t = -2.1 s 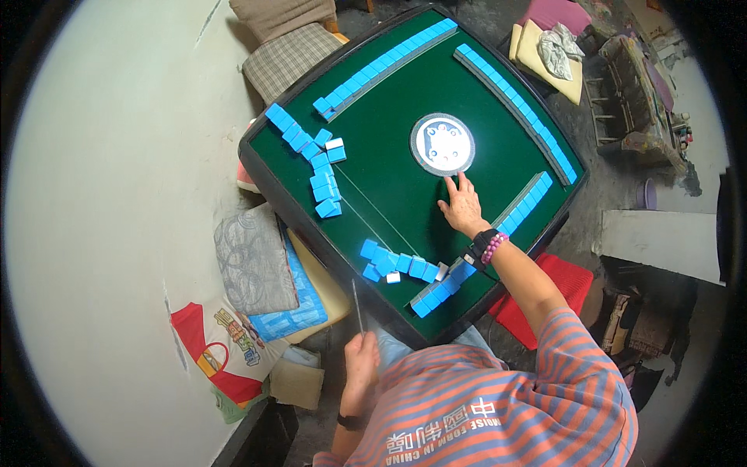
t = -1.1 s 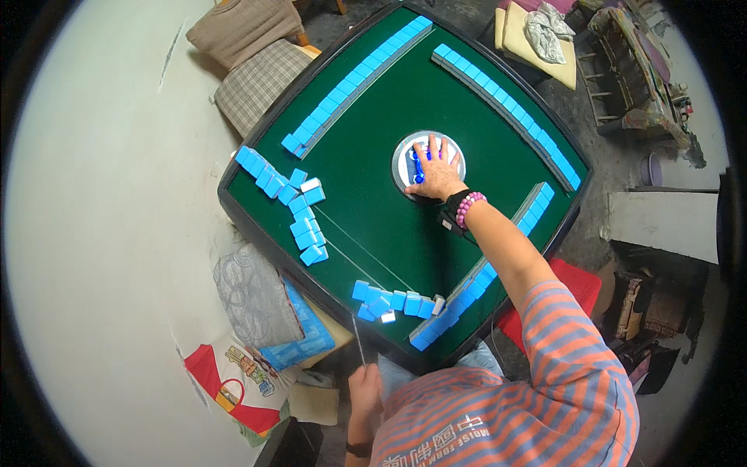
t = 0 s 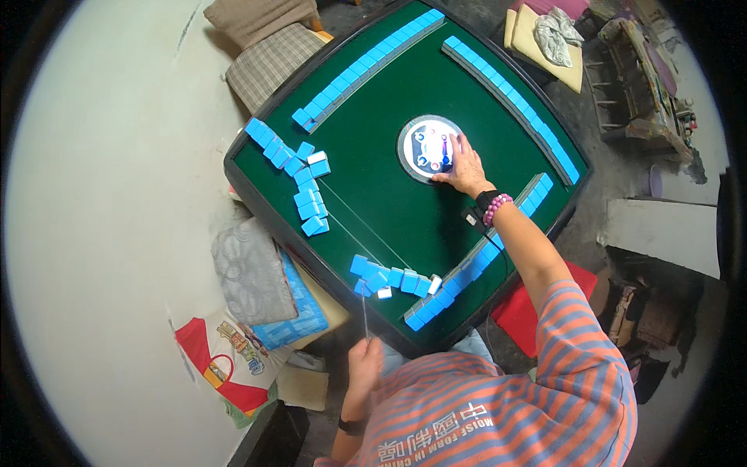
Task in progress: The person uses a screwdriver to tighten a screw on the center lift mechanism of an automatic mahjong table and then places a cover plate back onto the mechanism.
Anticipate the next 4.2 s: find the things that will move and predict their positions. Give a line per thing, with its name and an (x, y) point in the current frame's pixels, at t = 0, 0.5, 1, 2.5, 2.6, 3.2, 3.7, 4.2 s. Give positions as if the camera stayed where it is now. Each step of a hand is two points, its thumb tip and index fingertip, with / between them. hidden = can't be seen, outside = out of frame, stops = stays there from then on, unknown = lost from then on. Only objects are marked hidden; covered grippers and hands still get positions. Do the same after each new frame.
wooden-handled screwdriver: (366, 330) (367, 331) (371, 328) (368, 349) (369, 350) (381, 349) (364, 348) (363, 349)
round control panel cover plate: (431, 148) (431, 148) (431, 148) (431, 148) (431, 148) (452, 140) (467, 133) (470, 133)
left hand: (378, 338)/(380, 349) (377, 339)/(379, 351) (381, 335)/(385, 347) (377, 355)/(381, 365) (377, 357)/(381, 366) (383, 360)/(387, 367) (367, 350)/(372, 360) (370, 349)/(373, 358)
right hand: (437, 179)/(454, 135) (439, 165)/(439, 133) (440, 169)/(434, 133) (468, 221)/(470, 210) (478, 189)/(480, 188) (499, 143)/(488, 145) (509, 133)/(497, 134) (514, 136)/(500, 134)

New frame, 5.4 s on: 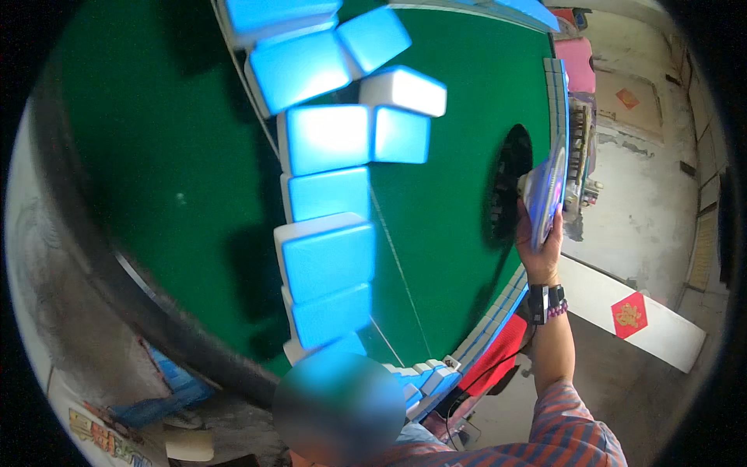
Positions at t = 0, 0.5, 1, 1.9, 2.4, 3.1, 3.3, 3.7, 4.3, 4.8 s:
wooden-handled screwdriver: hidden (422, 307) (473, 202) (529, 245) (523, 261) (521, 262) (522, 256) (522, 253) (508, 211) (513, 204)
round control panel cover plate: (547, 196) (548, 201) (547, 200) (535, 192) (535, 201) (533, 195) (534, 193) (535, 194) (543, 173) (579, 167)
left hand: (335, 439)/(339, 445) (444, 336)/(430, 313) (489, 219)/(480, 237) (525, 260)/(511, 219) (524, 279)/(506, 233) (525, 278)/(505, 231) (523, 276)/(504, 233) (527, 270)/(507, 228) (528, 241)/(510, 215) (522, 220)/(508, 220)
right hand: (559, 206)/(536, 191) (546, 176)/(520, 169) (522, 176)/(503, 177) (559, 207)/(531, 212) (558, 214)/(534, 218) (551, 211)/(535, 213) (548, 210)/(536, 209) (559, 207)/(530, 214) (555, 189)/(550, 179) (555, 172)/(557, 156)

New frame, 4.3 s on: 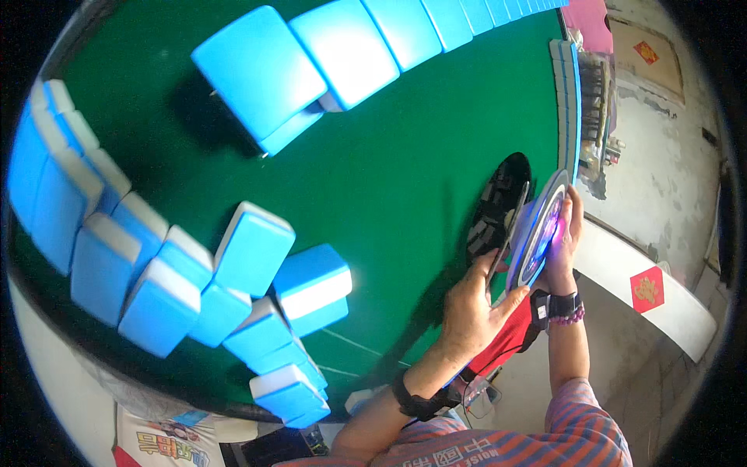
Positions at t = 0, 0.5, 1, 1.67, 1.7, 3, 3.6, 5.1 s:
wooden-handled screwdriver: (502, 248) (508, 243) (484, 213) (362, 402) (359, 404) (335, 415) (340, 424) (452, 423)
round control panel cover plate: (540, 231) (573, 243) (578, 253) (550, 227) (550, 227) (549, 239) (545, 247) (574, 278)
left hand: (520, 283)/(503, 254) (515, 262)/(501, 260) (499, 237)/(479, 253) (390, 406)/(392, 398) (386, 409)/(389, 401) (356, 420)/(362, 416) (356, 426)/(359, 420) (443, 407)/(440, 386)
right hand: (566, 201)/(563, 184) (565, 193)/(571, 168) (543, 178)/(556, 156) (527, 208)/(503, 198) (528, 207)/(503, 196) (563, 224)/(547, 199) (564, 235)/(550, 212) (437, 446)/(432, 444)

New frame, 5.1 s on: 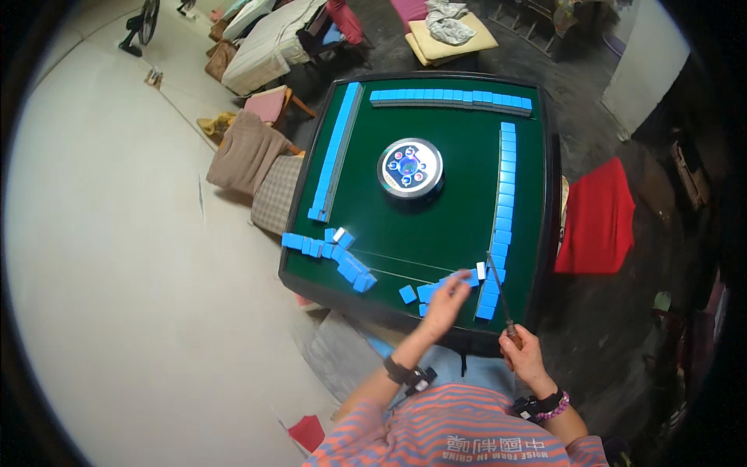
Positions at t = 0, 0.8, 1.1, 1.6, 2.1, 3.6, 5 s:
wooden-handled screwdriver: (504, 307) (448, 301) (436, 312) (399, 335) (395, 303) (398, 325) (396, 237)
round control panel cover plate: (410, 167) (412, 168) (403, 163) (412, 152) (409, 154) (412, 165) (413, 163)
left hand: (465, 284)/(467, 273) (389, 171)/(402, 172) (376, 159)/(389, 160) (356, 166)/(363, 172) (380, 155)/(388, 163) (357, 153)/(361, 144) (386, 136)/(404, 135)
right hand: (501, 338)/(503, 341) (436, 329)/(435, 331) (426, 334)/(427, 334) (396, 364)/(405, 355) (390, 333)/(403, 318) (389, 352)/(398, 340) (386, 262)/(392, 257)

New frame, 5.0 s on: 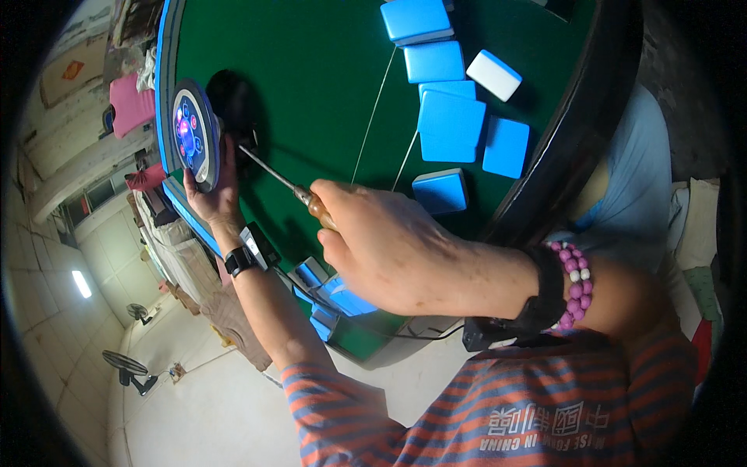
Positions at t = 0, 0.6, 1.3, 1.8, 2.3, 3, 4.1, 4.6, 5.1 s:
wooden-handled screwdriver: (296, 190) (312, 178) stops
round control panel cover plate: (195, 134) (202, 128) (194, 122) (229, 132) (266, 106) (264, 103) (256, 108) (268, 105) (272, 101)
left hand: (185, 169)/(195, 138) (174, 140)/(166, 137) (216, 86)/(190, 83) (218, 154)/(247, 150) (232, 129)/(249, 126) (225, 127)/(242, 123) (226, 142)/(245, 128) (256, 139)/(273, 132) (255, 137)/(272, 129)
right hand: (331, 237)/(331, 214) (347, 219)/(347, 193) (299, 161)/(309, 118) (204, 97)/(233, 95) (226, 73)/(255, 73) (228, 71)/(257, 69) (225, 72)/(254, 73) (226, 78)/(254, 76) (231, 74)/(258, 72)

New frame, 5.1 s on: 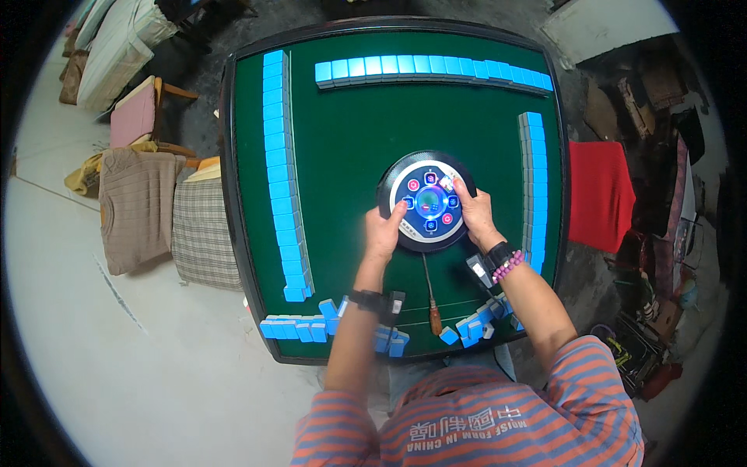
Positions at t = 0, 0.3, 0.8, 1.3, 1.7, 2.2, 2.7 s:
round control panel cover plate: (428, 202) (430, 201) (431, 201) (439, 195) (438, 197) (440, 196) (448, 192)
left hand: (403, 202)/(405, 203) (407, 202)/(408, 201) (408, 203)/(408, 201) (414, 201)/(417, 199) (413, 200)/(414, 198) (415, 201)/(416, 196) (422, 194)/(418, 180)
right hand: (455, 179)/(448, 185) (458, 181)/(451, 188) (456, 176)/(450, 184) (460, 167)/(456, 175) (460, 172)/(457, 177) (462, 169)/(462, 177) (477, 166)/(462, 174)

